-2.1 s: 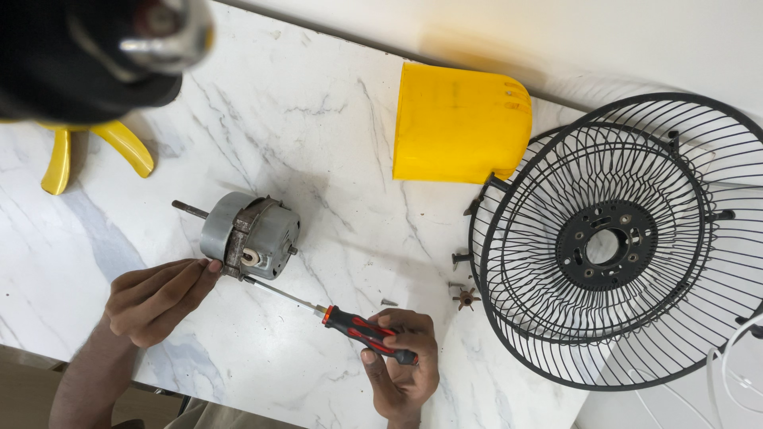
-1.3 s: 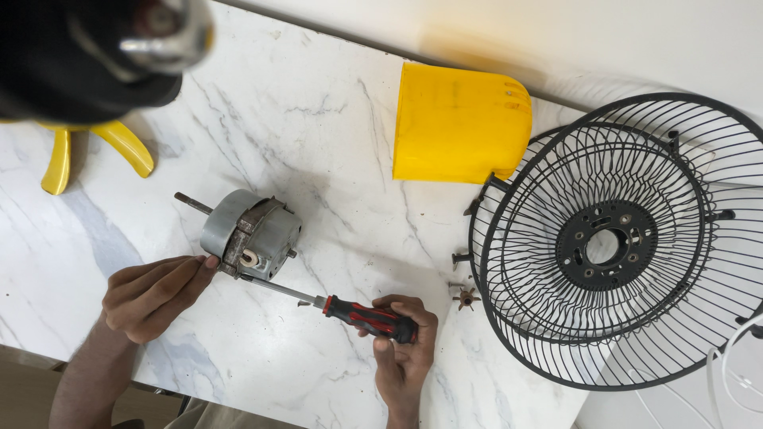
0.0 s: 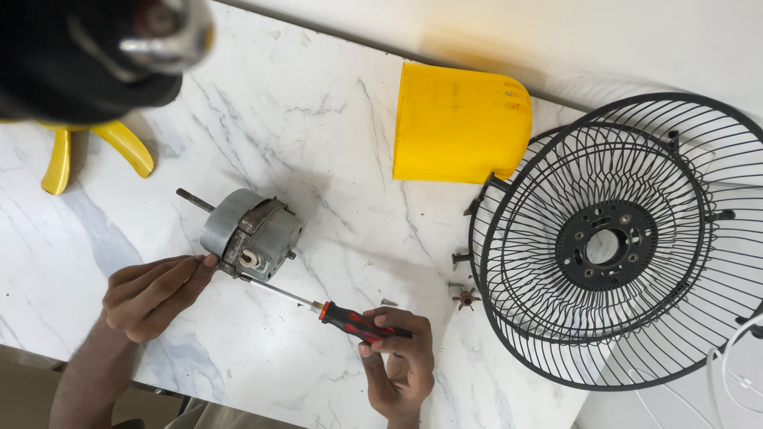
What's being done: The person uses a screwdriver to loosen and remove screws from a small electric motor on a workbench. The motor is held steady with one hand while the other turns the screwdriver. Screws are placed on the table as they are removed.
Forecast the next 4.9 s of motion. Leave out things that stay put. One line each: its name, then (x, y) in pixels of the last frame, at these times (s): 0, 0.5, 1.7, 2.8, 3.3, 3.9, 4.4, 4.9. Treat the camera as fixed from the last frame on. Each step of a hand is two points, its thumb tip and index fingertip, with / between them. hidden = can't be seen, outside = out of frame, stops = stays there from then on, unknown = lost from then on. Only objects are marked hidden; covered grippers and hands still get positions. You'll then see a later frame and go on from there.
right hand: (361, 339)/(374, 339) (357, 345)/(374, 344) (367, 335)/(376, 331) (379, 338)/(392, 308) (387, 330)/(393, 305) (386, 336)/(402, 302) (360, 337)/(380, 321) (358, 339)/(385, 319)

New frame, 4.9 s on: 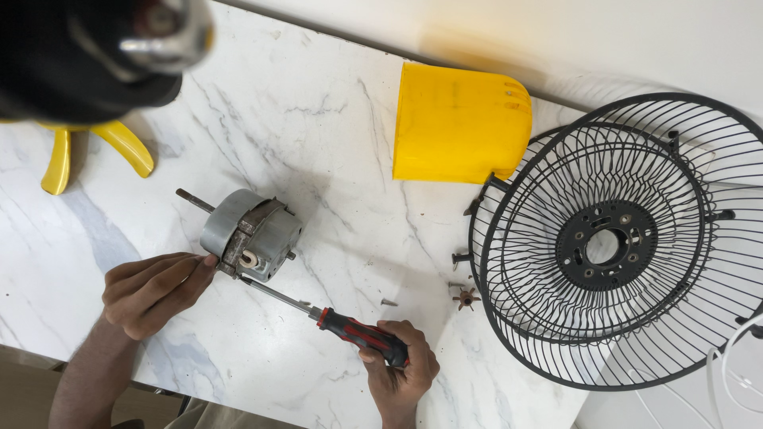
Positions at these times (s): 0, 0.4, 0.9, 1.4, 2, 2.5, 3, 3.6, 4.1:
left hand: (213, 263)/(211, 267) (209, 262)/(208, 266) (214, 269)/(212, 269) (214, 269)/(215, 267) (214, 269)/(215, 268) (215, 269)/(215, 272) (217, 271)/(218, 270) (214, 267)/(217, 267) (220, 264)/(198, 287)
right hand: (359, 339)/(385, 318) (365, 327)/(367, 308) (357, 313)/(362, 322) (348, 315)/(362, 317) (342, 331)/(364, 312) (341, 323)/(360, 304) (340, 324)/(351, 306) (357, 323)/(361, 308) (358, 325)/(361, 318)

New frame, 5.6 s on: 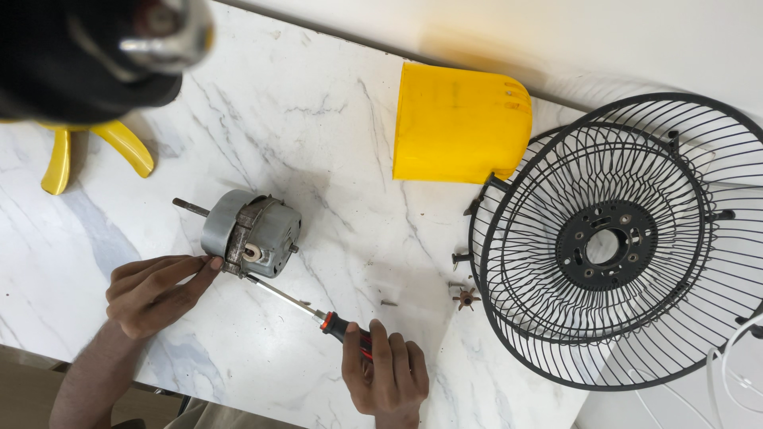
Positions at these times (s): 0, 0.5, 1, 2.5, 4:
right hand: (350, 328)/(354, 321) (357, 330)/(359, 327) (362, 324)/(364, 314) (339, 324)/(344, 331) (345, 347)/(341, 348)

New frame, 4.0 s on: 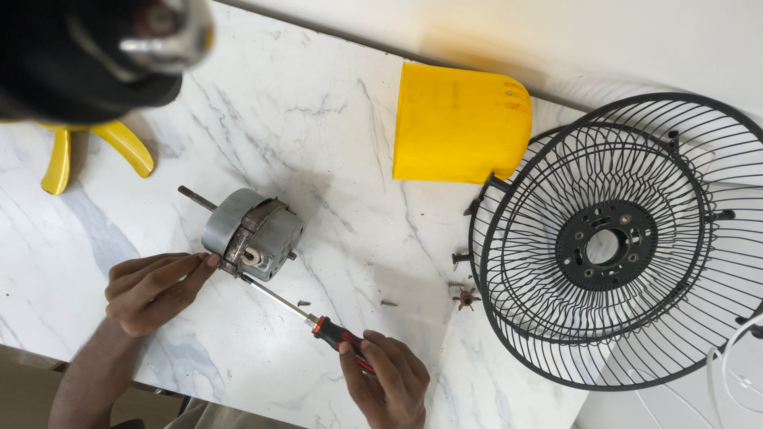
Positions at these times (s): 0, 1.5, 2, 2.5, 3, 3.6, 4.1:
red and black screwdriver: (328, 330) (345, 314) stops
right hand: (345, 346)/(342, 347) (371, 342)/(400, 317) (378, 339)/(396, 319) (372, 342)/(394, 324) (367, 342)/(384, 323) (361, 344)/(385, 322) (367, 343)/(392, 323)

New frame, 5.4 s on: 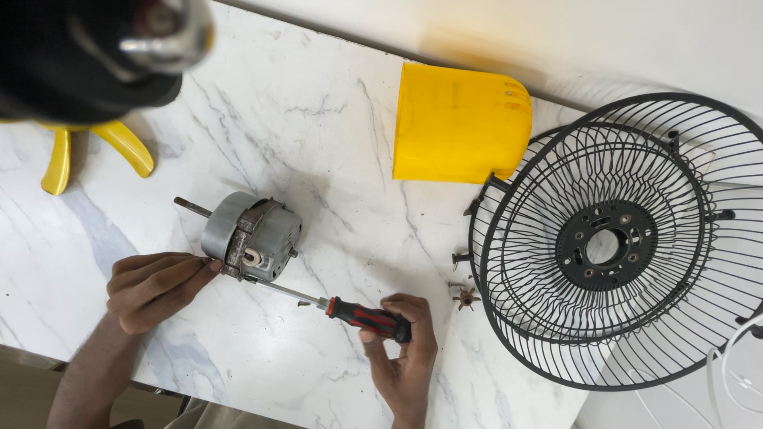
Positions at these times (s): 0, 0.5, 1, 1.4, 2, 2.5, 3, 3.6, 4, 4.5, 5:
left hand: (219, 267)/(212, 272) (216, 259)/(196, 280) (215, 257)/(201, 274) (217, 257)/(207, 271) (219, 259)/(201, 278) (217, 258)/(203, 276) (219, 256)/(212, 266) (210, 251)/(210, 260) (215, 255)/(212, 264) (209, 250)/(212, 260) (228, 265)/(219, 277)
right hand: (364, 329)/(388, 311) (362, 323)/(384, 310) (358, 336)/(383, 312) (360, 334)/(384, 310) (364, 342)/(391, 326) (368, 343)/(391, 326) (359, 341)/(385, 317) (359, 335)/(380, 315) (358, 337)/(382, 321) (356, 342)/(383, 321) (375, 335)/(402, 321)

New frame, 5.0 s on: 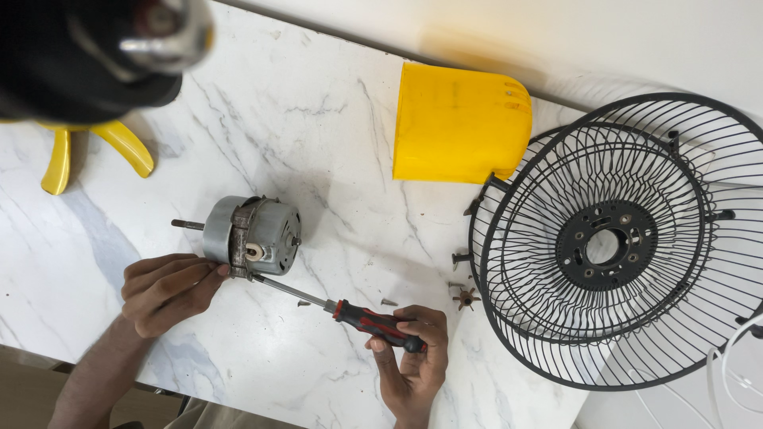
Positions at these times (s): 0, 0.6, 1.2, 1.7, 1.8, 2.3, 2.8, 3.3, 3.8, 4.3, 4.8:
right hand: (375, 335)/(402, 321) (367, 341)/(393, 315) (366, 350)/(390, 327) (367, 348)/(393, 332) (365, 345)/(392, 323) (367, 336)/(390, 318) (359, 341)/(384, 317) (364, 336)/(385, 314) (362, 334)/(382, 317) (365, 335)/(381, 321) (373, 341)/(388, 328)

